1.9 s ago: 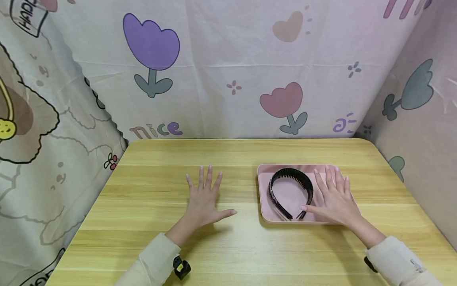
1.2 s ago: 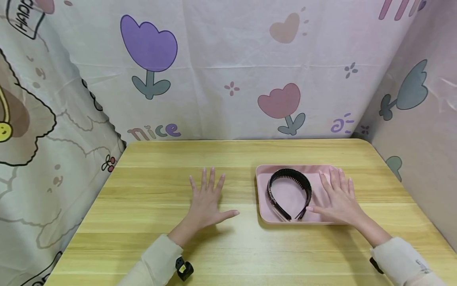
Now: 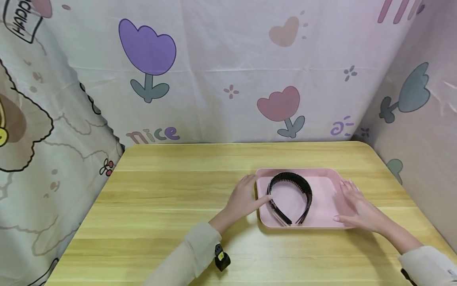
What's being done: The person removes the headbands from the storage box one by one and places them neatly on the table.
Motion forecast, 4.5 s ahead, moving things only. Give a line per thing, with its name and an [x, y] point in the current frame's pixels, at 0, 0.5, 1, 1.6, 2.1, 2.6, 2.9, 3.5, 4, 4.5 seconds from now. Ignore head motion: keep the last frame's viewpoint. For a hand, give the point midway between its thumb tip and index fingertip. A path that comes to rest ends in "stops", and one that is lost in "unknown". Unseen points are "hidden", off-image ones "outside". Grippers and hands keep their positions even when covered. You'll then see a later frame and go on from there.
black toothed headband: [290, 195] [290, 195] [290, 195] [291, 194] [291, 194] [291, 193] [285, 189] [265, 182] [253, 179] [241, 177]
left hand: [261, 186] [270, 185] [269, 187] [269, 190] [268, 189] [269, 188] [264, 180] [244, 175] [232, 171] [221, 169]
right hand: [336, 200] [341, 205] stops

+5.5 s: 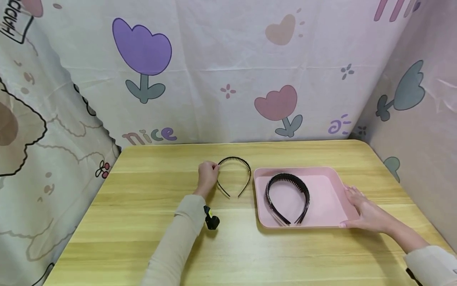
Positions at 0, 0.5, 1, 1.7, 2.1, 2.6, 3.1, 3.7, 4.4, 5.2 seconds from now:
left hand: [214, 167] [214, 169] [217, 171] [214, 162] [219, 161] [228, 165] [244, 172] [265, 185] [268, 189] [266, 190]

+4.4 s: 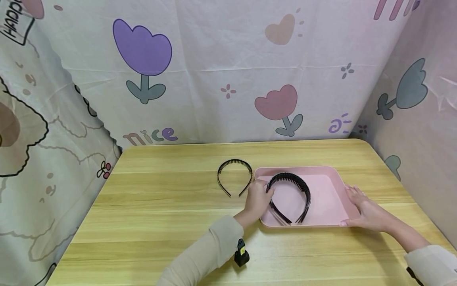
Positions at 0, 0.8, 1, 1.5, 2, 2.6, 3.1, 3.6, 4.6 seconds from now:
black toothed headband: [288, 195] [288, 196] [287, 195] [282, 193] [278, 191] [264, 186] [251, 183] [237, 181] [214, 178]
left hand: [269, 189] [266, 190] [266, 187] [265, 182] [257, 183] [243, 178] [230, 175] [216, 175] [192, 173]

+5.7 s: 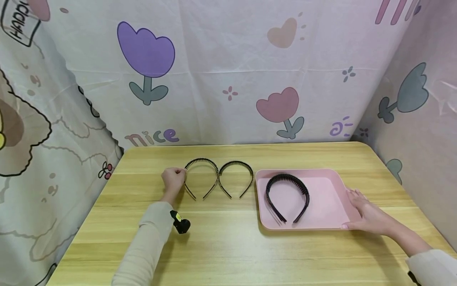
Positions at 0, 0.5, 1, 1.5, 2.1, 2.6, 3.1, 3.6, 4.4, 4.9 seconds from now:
left hand: [179, 171] [178, 171] [177, 173] [178, 175] [175, 170] [184, 164] [193, 166] [203, 169] [227, 171] [241, 173]

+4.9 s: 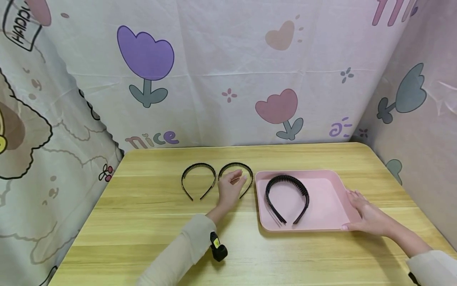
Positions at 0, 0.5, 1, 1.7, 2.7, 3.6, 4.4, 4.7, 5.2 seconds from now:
black toothed headband: [288, 197] [288, 197] [288, 197] [288, 198] [286, 196] [282, 191] [267, 188] [259, 188] [245, 186]
left hand: [240, 174] [257, 175] [268, 178] [269, 183] [268, 180] [265, 175] [249, 174] [241, 174] [227, 173]

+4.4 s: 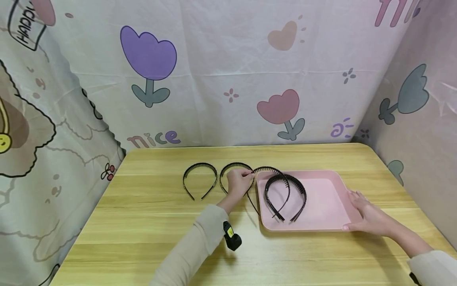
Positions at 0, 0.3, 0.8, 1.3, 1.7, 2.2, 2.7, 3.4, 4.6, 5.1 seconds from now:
black toothed headband: [268, 188] [260, 188] [247, 186] [229, 184] [216, 183] [198, 182] [184, 180] [167, 181] [160, 182] [161, 181]
left hand: [250, 174] [242, 173] [228, 172] [210, 172] [196, 171] [178, 172] [163, 170] [146, 172] [138, 174] [137, 175]

